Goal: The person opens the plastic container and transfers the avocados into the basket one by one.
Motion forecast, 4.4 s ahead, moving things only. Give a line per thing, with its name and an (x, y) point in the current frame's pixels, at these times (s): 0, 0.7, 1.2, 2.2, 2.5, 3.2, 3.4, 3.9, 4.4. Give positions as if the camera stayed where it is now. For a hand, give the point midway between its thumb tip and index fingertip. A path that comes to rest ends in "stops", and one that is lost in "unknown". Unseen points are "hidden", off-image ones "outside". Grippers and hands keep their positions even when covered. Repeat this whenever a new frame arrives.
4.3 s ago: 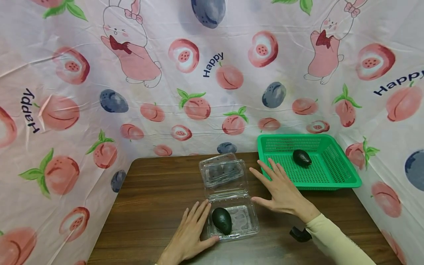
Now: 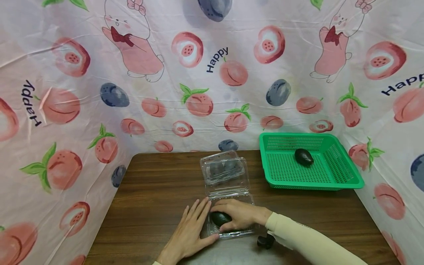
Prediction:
dark green avocado: (221, 219) (222, 218) (222, 217) (226, 213) (229, 208) (242, 191) (247, 186) (257, 176) (266, 168)
right hand: (207, 218) (208, 218) (209, 219) (213, 215) (215, 210) (229, 191) (234, 188) (244, 176) (254, 169)

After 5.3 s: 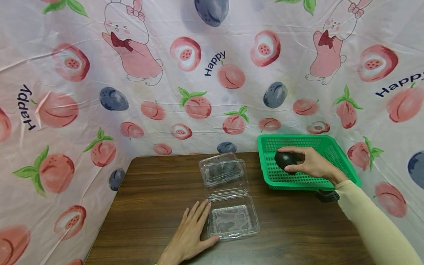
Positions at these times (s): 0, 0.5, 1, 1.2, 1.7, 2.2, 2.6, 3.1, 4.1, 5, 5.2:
dark green avocado: (286, 160) (294, 159) (300, 159) (302, 158) (309, 160) (310, 164) (311, 166) (311, 167) stops
right hand: (274, 160) (281, 159) (287, 159) (290, 159) (295, 161) (296, 163) (297, 166) (297, 167) (296, 168) (295, 164) (296, 162)

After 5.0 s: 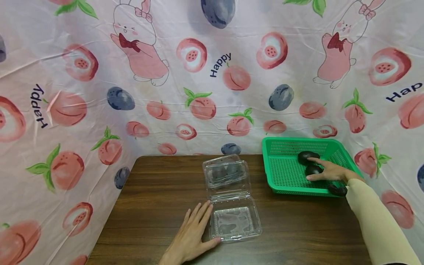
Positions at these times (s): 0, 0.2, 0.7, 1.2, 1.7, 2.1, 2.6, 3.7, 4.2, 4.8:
right hand: (300, 168) (301, 166) (302, 158) (305, 152) (304, 153) (299, 160) (286, 174) (256, 201) (243, 214) (239, 219)

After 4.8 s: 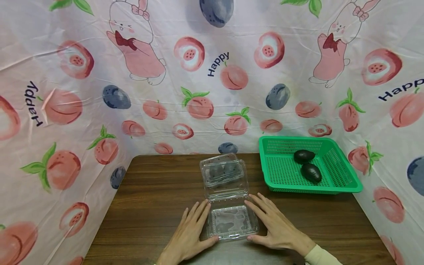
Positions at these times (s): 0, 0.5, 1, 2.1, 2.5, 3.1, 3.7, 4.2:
clear plastic clamshell container: (229, 199) (228, 200) (228, 200) (217, 202) (211, 202) (199, 203) (186, 203) (180, 206)
right hand: (238, 217) (239, 217) (239, 216) (226, 217) (220, 218) (208, 219) (194, 218) (187, 216)

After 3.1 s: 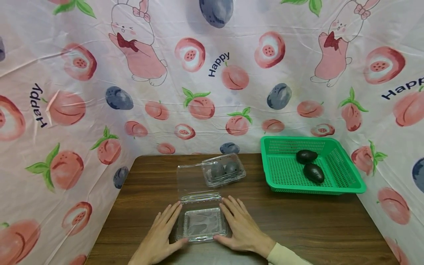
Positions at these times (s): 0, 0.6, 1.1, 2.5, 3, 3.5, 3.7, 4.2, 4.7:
clear plastic clamshell container: (201, 203) (188, 203) (181, 206) (166, 192) (161, 186) (159, 182) (157, 181) (155, 180) (153, 178)
left hand: (179, 219) (166, 220) (160, 219) (144, 206) (140, 201) (138, 195) (137, 193) stops
right hand: (210, 219) (195, 218) (189, 216) (172, 198) (168, 193) (166, 188) (165, 186) (163, 185) (160, 187)

